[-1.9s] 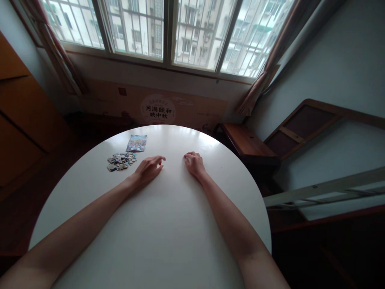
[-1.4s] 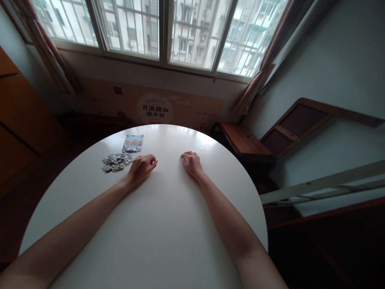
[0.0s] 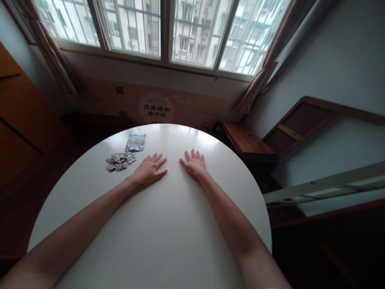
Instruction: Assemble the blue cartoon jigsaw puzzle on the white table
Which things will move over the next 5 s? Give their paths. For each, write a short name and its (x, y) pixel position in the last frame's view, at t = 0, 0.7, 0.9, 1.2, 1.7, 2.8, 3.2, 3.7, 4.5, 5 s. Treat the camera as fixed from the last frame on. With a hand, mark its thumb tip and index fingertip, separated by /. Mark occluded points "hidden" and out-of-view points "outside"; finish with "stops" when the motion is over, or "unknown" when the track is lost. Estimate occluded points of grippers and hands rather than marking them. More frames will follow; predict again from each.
pile of jigsaw pieces: (120, 161) (123, 160) (124, 159) (128, 160) (133, 161) (170, 167) stops
blue cartoon picture card: (135, 143) (135, 143) (135, 143) (135, 143) (135, 143) (135, 143) (135, 143) (135, 143) (133, 149) (131, 151)
left hand: (166, 171)/(167, 159) (136, 151)/(128, 141) (128, 158)/(118, 151) (133, 162)/(128, 153) (138, 164)/(137, 153) (164, 169)/(164, 157) (132, 167)/(123, 157) (170, 168)/(168, 161) (143, 159)/(138, 153) (164, 159)/(161, 163)

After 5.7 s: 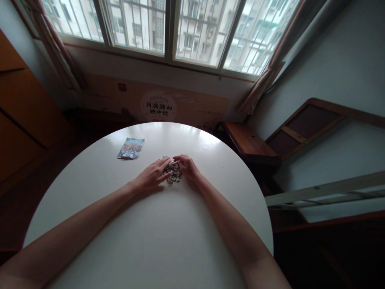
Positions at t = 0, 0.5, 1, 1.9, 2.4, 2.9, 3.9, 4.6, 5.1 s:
left hand: (172, 174)/(172, 159) (171, 169)/(172, 159) (166, 162)/(161, 166) (164, 162)/(157, 171) (164, 162)/(158, 170) (166, 163)/(165, 164) stops
right hand: (180, 162)/(171, 157) (178, 161)/(172, 159) (173, 165)/(171, 164) (169, 167)/(170, 168) (167, 174)/(170, 171) (172, 162)/(173, 162) (169, 164)/(169, 164) stops

